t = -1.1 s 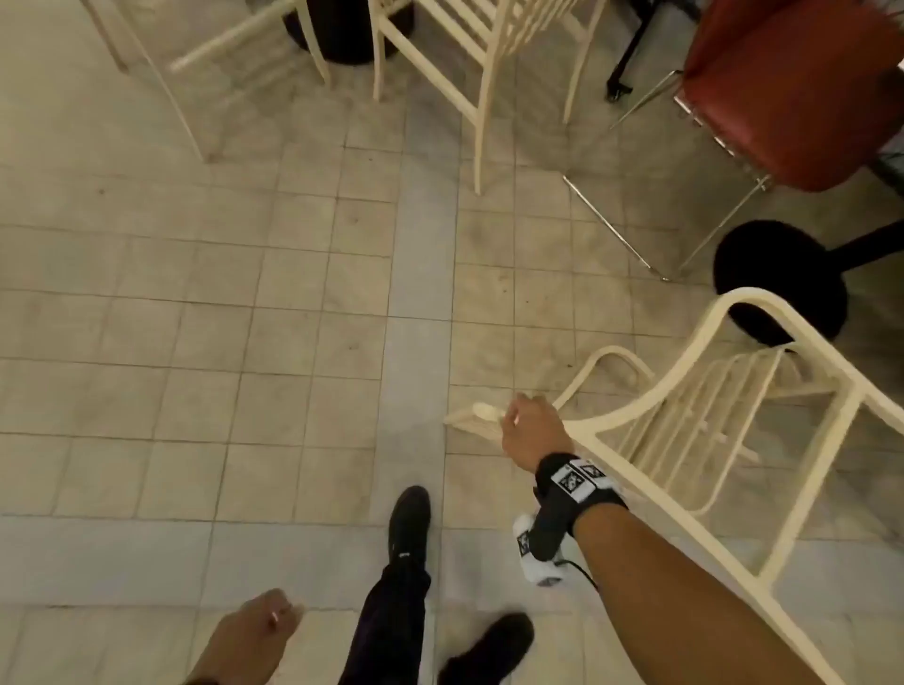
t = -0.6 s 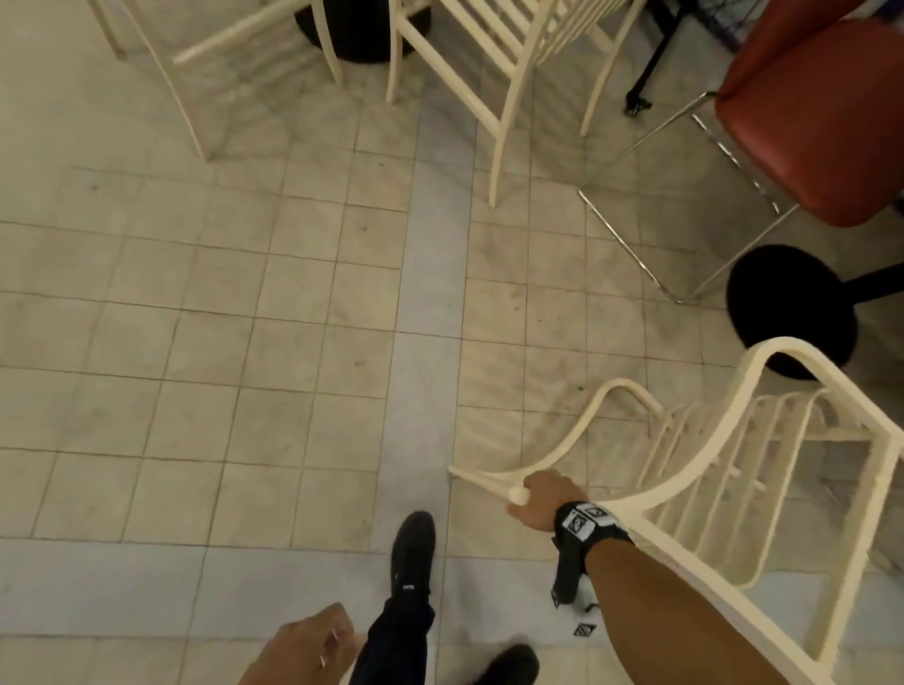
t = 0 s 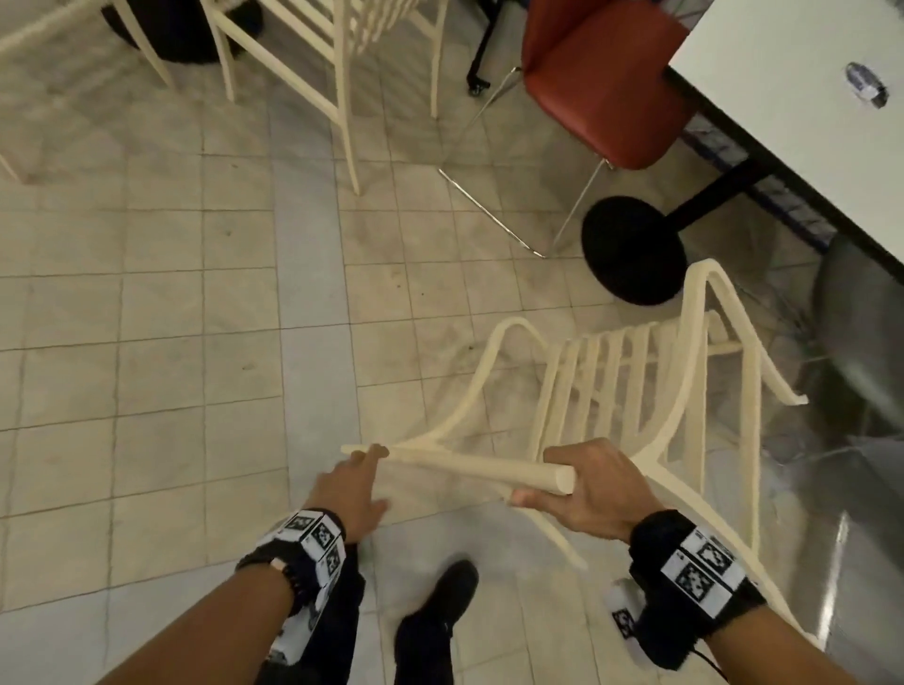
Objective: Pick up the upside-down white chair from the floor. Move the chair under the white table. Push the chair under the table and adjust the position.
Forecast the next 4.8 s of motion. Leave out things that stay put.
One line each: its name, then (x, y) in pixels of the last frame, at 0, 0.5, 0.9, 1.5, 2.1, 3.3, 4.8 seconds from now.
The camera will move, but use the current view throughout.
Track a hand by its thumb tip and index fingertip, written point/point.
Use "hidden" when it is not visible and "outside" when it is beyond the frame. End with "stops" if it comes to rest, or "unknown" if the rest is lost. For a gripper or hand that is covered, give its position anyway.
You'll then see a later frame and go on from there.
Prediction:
white slatted armchair: (614, 403) (789, 539) (819, 596) (749, 537) (772, 538) (783, 302) (815, 252)
left hand: (388, 501)/(386, 461) (580, 539)/(571, 512) (674, 556)/(652, 522) (648, 590)/(625, 552) (654, 596)/(603, 525) (685, 300)/(669, 281) (684, 198)/(671, 209)
right hand: (514, 496)/(566, 497) outside outside outside outside (870, 456)/(883, 464) outside/(898, 393)

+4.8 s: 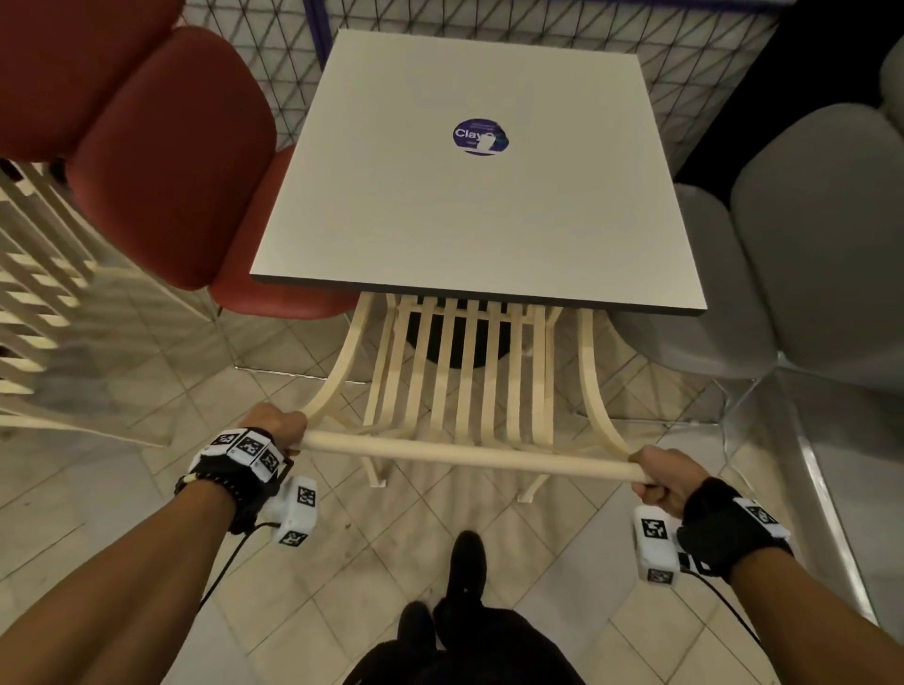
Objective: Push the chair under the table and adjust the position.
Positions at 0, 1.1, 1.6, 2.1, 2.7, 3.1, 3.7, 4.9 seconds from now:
white slatted armchair: (463, 388) (464, 400) (459, 398) (462, 408) (470, 406) (475, 383) stops
left hand: (295, 430)/(290, 447) (411, 481)/(360, 477) (409, 484)/(357, 475) (415, 510)/(360, 502) (421, 507)/(363, 496) (437, 470)/(380, 467) (423, 473)/(366, 465) (405, 469)/(378, 446)
right hand: (640, 464)/(635, 473) (577, 493)/(576, 484) (572, 495)/(573, 484) (580, 509)/(582, 502) (587, 504)/(588, 493) (596, 467)/(596, 456) (587, 476)/(585, 470) (577, 476)/(577, 466)

